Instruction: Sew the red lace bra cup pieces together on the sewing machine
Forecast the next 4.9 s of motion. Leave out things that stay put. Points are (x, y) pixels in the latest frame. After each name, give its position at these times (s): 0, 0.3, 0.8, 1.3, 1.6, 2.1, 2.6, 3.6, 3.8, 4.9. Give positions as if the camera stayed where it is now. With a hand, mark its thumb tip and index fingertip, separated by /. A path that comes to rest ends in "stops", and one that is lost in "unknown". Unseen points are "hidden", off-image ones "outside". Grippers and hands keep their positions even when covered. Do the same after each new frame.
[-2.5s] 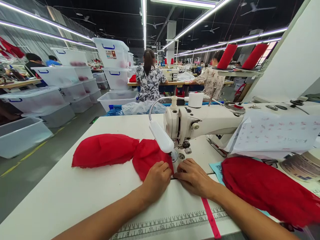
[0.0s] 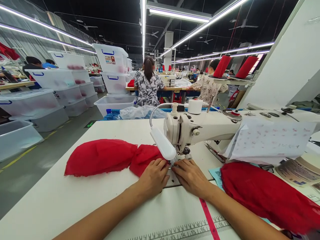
red lace bra cup piece: (147, 160) (148, 160) (153, 176) (156, 185) (155, 185) (150, 173) (149, 170) (161, 208) (175, 223) outside
left hand: (167, 175)/(170, 169) (165, 173)/(169, 166) (171, 191)/(171, 180) (175, 195)/(175, 177) (174, 192)/(174, 177) (168, 176)/(171, 166) (167, 172)/(167, 161) (146, 200)/(134, 207) (170, 206)/(157, 209) (249, 169)/(248, 167)
right hand: (177, 172)/(172, 171) (178, 172)/(173, 172) (179, 173)/(172, 174) (180, 177)/(175, 180) (180, 177)/(174, 180) (179, 174)/(173, 174) (179, 173)/(173, 174) (170, 194)/(177, 186) (176, 194)/(183, 195) outside/(317, 189)

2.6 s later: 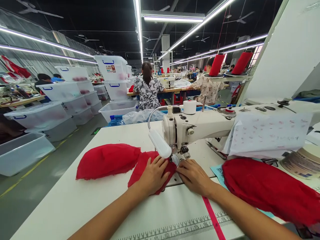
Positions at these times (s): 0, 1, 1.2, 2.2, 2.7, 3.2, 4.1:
red lace bra cup piece: (150, 170) (161, 202) (172, 212) (304, 189) (267, 188) stops
left hand: (169, 171)/(169, 162) (149, 198)/(139, 205) (171, 201)/(159, 205) (248, 164)/(246, 162) (259, 223)/(238, 169) (119, 171)/(125, 171) unknown
right hand: (181, 172)/(175, 173) (172, 192)/(179, 184) (178, 191)/(184, 192) outside/(319, 180) outside/(312, 175) unknown

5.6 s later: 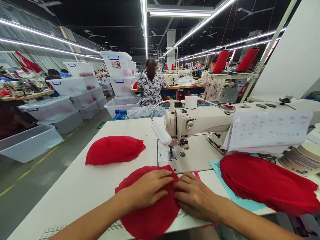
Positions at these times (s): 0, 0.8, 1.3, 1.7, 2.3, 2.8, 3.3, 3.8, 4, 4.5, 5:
red lace bra cup piece: (149, 201) (152, 170) (152, 166) (150, 160) (151, 153) (151, 153) (151, 154) (162, 192) (160, 193) (148, 179) (149, 178)
left hand: (165, 188)/(174, 180) (161, 171)/(170, 164) (162, 162)/(169, 161) (165, 175)/(174, 169) (163, 163)/(169, 158) (162, 162)/(169, 157) (163, 164)/(169, 156) (158, 173)/(158, 158) (154, 185)/(157, 166) (140, 169)/(140, 160) (164, 215)/(172, 187)
right hand: (179, 197)/(177, 200) (180, 166)/(177, 169) (177, 167)/(175, 170) (178, 168)/(171, 168) (176, 161)/(170, 158) (178, 165)/(173, 163) (178, 165)/(173, 164) (185, 158)/(179, 158) (185, 159)/(179, 159) (183, 162)/(177, 163) (181, 164)/(175, 165)

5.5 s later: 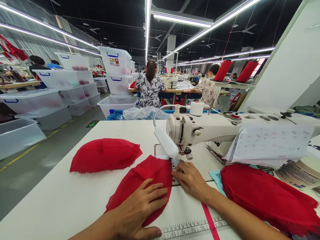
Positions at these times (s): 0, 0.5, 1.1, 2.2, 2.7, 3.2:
red lace bra cup piece: (142, 190) (145, 183) (148, 172) (151, 168) (153, 168) (155, 163)
left hand: (160, 238)/(172, 202) (167, 211)/(174, 190) (174, 185)/(173, 171) (146, 219)/(161, 197) (159, 214)/(168, 197) (174, 195)/(173, 179)
right hand: (177, 174)/(171, 176) (178, 170)/(172, 171) (179, 167)/(174, 168) (180, 175)/(173, 175) (177, 170)/(172, 171) (177, 169)/(174, 172)

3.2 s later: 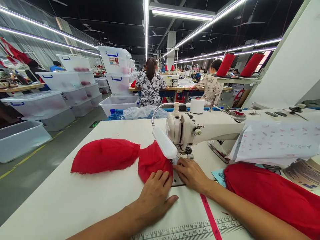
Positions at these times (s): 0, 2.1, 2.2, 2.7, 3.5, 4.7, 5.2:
red lace bra cup piece: (155, 163) (189, 227) (219, 239) outside (287, 189) (285, 201) (285, 201)
red lace bra cup piece: (105, 155) (105, 155) (105, 155) (105, 155) (105, 155) (105, 161) (102, 161)
left hand: (175, 196)/(174, 179) (199, 233)/(193, 215) (232, 223)/(215, 200) (283, 191)/(272, 184) (308, 214)/(305, 218) (116, 163)/(119, 167) (109, 154)/(107, 157)
right hand: (178, 169)/(175, 172) outside/(196, 237) outside outside (291, 152)/(284, 156) unknown

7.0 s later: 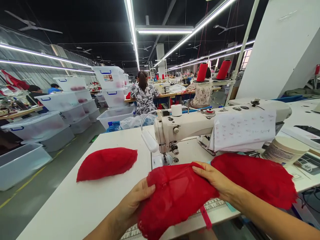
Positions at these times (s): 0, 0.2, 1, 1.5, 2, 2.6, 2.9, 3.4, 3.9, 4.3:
red lace bra cup piece: (176, 195) (187, 178) (151, 195) (148, 192) (151, 181) (150, 173) (148, 172) (146, 170) (146, 165) (147, 163)
left hand: (157, 186)/(166, 179) (162, 182)/(165, 187) (131, 179)/(138, 185) (160, 192)/(165, 177) (164, 186)/(164, 166) (160, 180)/(164, 162) (161, 187)/(166, 169) (162, 204)/(168, 183) (168, 184)/(168, 170) (170, 178)/(166, 165)
right hand: (192, 165)/(192, 172) (200, 170)/(199, 178) (171, 205)/(167, 196) (175, 195)/(167, 193) (173, 173)/(171, 177) (173, 170)/(171, 175) (172, 171)/(170, 175) (172, 172)/(172, 176) (174, 166)/(171, 168) (176, 170)/(175, 173)

